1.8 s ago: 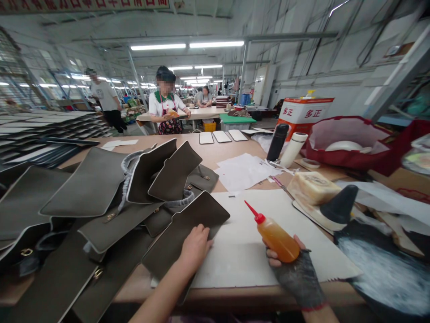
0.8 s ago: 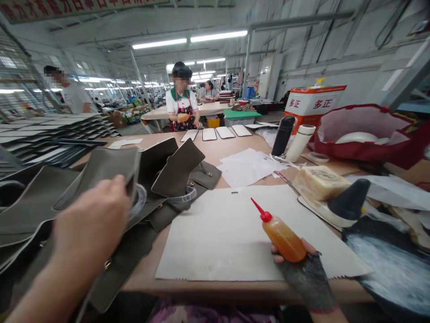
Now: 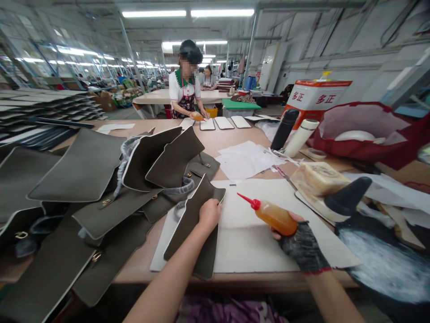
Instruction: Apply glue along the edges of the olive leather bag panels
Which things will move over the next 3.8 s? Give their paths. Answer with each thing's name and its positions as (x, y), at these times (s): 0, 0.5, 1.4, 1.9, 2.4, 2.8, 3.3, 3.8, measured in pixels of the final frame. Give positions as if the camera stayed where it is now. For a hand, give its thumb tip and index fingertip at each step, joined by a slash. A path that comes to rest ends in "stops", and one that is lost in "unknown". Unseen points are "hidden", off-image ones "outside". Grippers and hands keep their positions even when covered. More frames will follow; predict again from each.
amber glue bottle with red nozzle: (275, 217) (258, 209) (253, 201) (253, 201) (254, 211) (254, 220) (254, 235) (255, 247)
right hand: (288, 215)/(279, 213) (267, 207)/(269, 199) (258, 201)/(261, 192) (258, 201)/(262, 192) (260, 209)/(262, 201) (261, 217)/(262, 208) (261, 231)/(262, 221) (262, 238)/(261, 229)

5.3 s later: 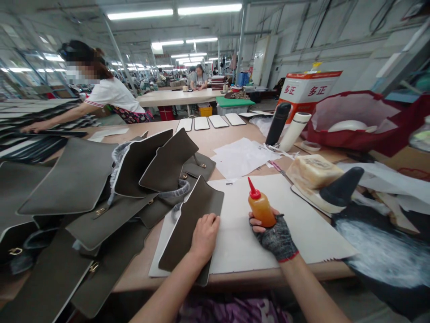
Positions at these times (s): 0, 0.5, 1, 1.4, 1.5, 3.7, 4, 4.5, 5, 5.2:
amber glue bottle with red nozzle: (261, 207) (261, 209) (261, 210) (281, 210) (280, 211) (268, 210) (267, 208) (267, 216) (264, 211) (279, 209)
olive leather bag panel: (192, 224) (202, 229) (210, 229) (225, 186) (247, 162) (254, 155) stops
olive leather bag panel: (168, 162) (168, 162) (168, 162) (168, 162) (168, 162) (168, 162) (191, 210) (191, 209) (199, 213) (199, 214)
olive leather bag panel: (136, 164) (136, 164) (136, 164) (136, 164) (136, 164) (153, 166) (151, 171) stops
left hand: (216, 226)/(220, 220) (186, 226)/(186, 206) (200, 235)/(201, 223) (219, 178)/(220, 178) (227, 159)/(222, 154) (167, 152)/(170, 153) (206, 225)/(201, 220) (206, 223)/(209, 225) (212, 218)/(219, 218) (213, 218)/(219, 219)
right hand: (269, 210)/(257, 209) (270, 207)/(256, 209) (270, 209)/(258, 208) (289, 214)/(271, 205) (282, 210)/(269, 203) (277, 211)/(264, 209) (277, 210)/(264, 209) (280, 214)/(275, 211) (271, 209)/(277, 204) (288, 203)/(284, 198)

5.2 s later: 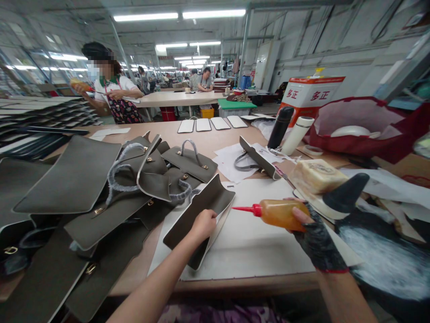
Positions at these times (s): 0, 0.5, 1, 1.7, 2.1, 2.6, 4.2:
amber glue bottle with red nozzle: (282, 214) (264, 212) (263, 208) (260, 216) (256, 229) (251, 245) (270, 216)
left hand: (213, 221)/(219, 222) (213, 221)/(219, 222) (215, 220)/(220, 222) (215, 221)/(220, 221) (215, 221)/(219, 221) (215, 221)/(220, 220) (202, 203)/(201, 189)
right hand: (291, 207)/(287, 202) (272, 210)/(277, 204) (268, 206)/(275, 199) (267, 212)/(273, 206) (264, 224)/(269, 219) (259, 237)/(262, 231) (276, 220)/(263, 216)

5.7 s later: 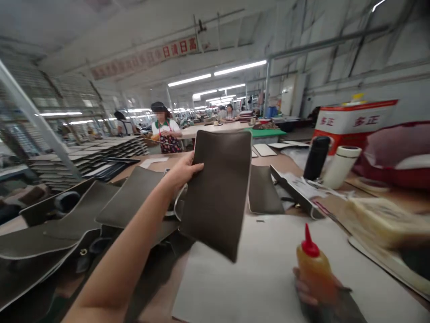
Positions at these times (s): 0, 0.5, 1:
olive leather bag panel: (216, 190) (219, 238) (219, 235)
left hand: (206, 168)/(208, 155) (235, 270)/(230, 263) (233, 261)/(230, 259)

